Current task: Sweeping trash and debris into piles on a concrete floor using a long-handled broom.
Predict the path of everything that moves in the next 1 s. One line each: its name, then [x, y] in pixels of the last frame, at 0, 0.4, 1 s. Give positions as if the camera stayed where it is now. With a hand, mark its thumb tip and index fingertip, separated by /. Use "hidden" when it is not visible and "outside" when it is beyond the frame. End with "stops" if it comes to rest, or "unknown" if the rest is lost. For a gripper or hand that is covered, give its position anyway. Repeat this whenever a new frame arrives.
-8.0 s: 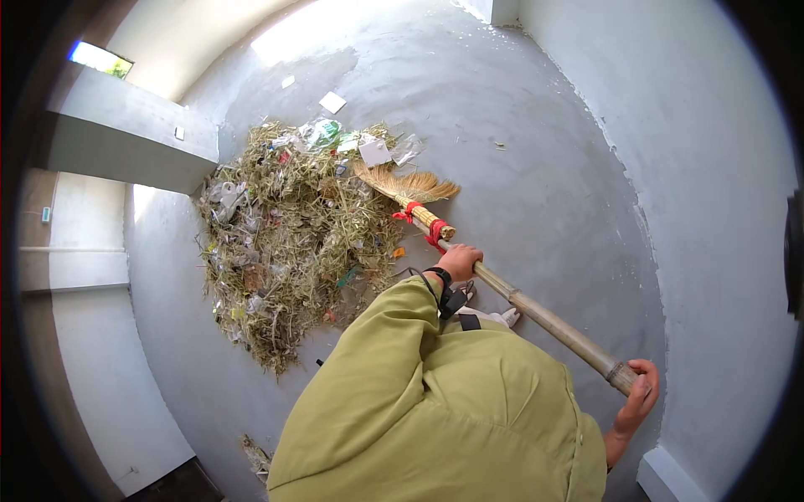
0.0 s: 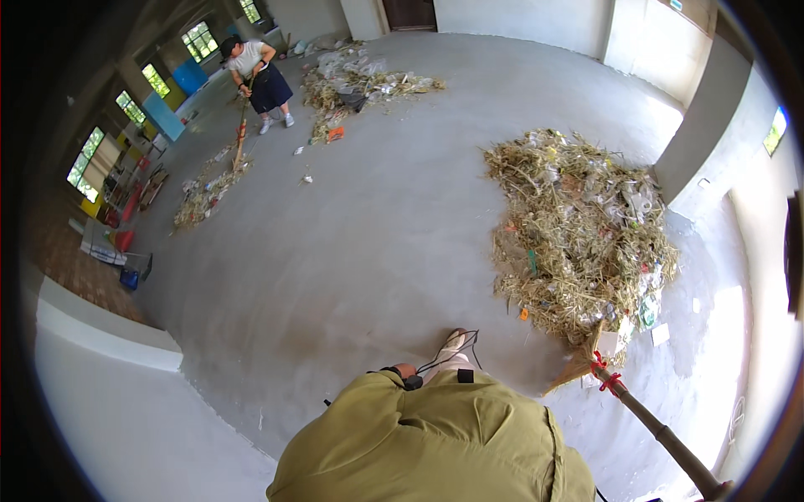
left hand: [417, 381]/[416, 380] [446, 341]/[447, 341] [430, 341]/[429, 340]

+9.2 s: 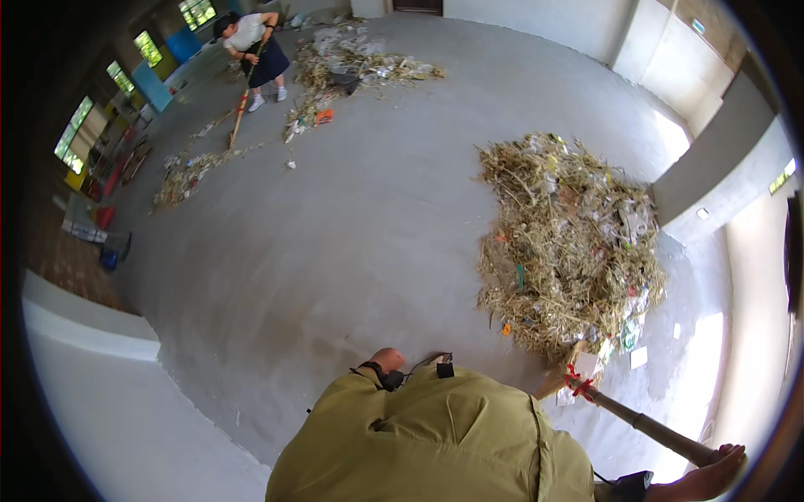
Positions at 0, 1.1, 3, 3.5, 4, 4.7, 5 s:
straw broom with bamboo handle and red ties: [616, 408] [602, 464] [642, 463] [646, 465] stops
left hand: [399, 360]/[397, 362] [416, 365]/[410, 365] [483, 381]/[473, 381] [494, 403]/[487, 396] [482, 399]/[476, 400] [488, 400]/[483, 402] [481, 421]/[476, 418]

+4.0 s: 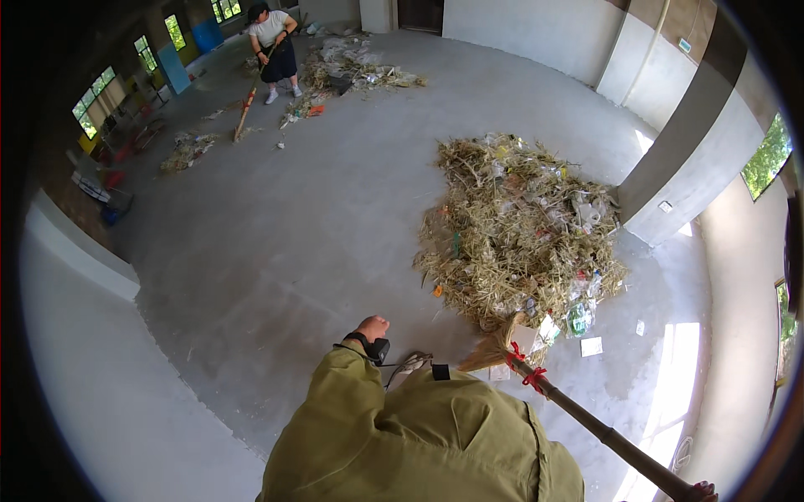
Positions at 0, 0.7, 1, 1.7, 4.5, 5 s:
straw broom with bamboo handle and red ties: [572, 409] [567, 393] [566, 403] [568, 415] hidden [566, 385]
left hand: [389, 326]/[386, 329] [400, 335]/[396, 340] [390, 356]/[388, 355] [379, 328]/[375, 321] [387, 199]/[387, 207] [364, 356]/[363, 356]

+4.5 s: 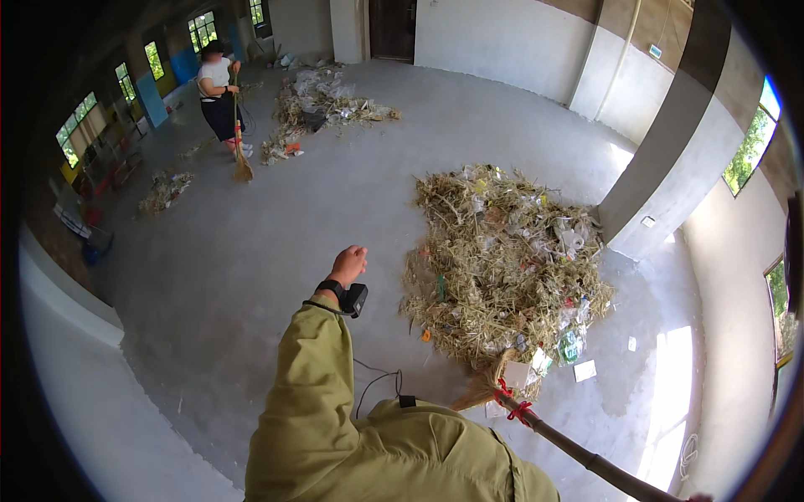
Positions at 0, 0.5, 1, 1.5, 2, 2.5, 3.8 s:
straw broom with bamboo handle and red ties: hidden [567, 439] [571, 444] [564, 462] [563, 471] [536, 489] outside
left hand: [365, 255]/[365, 262] [357, 411]/[356, 410] [371, 410]/[368, 412] [376, 416]/[372, 415] [423, 395]/[424, 393] [497, 467]/[521, 465] outside

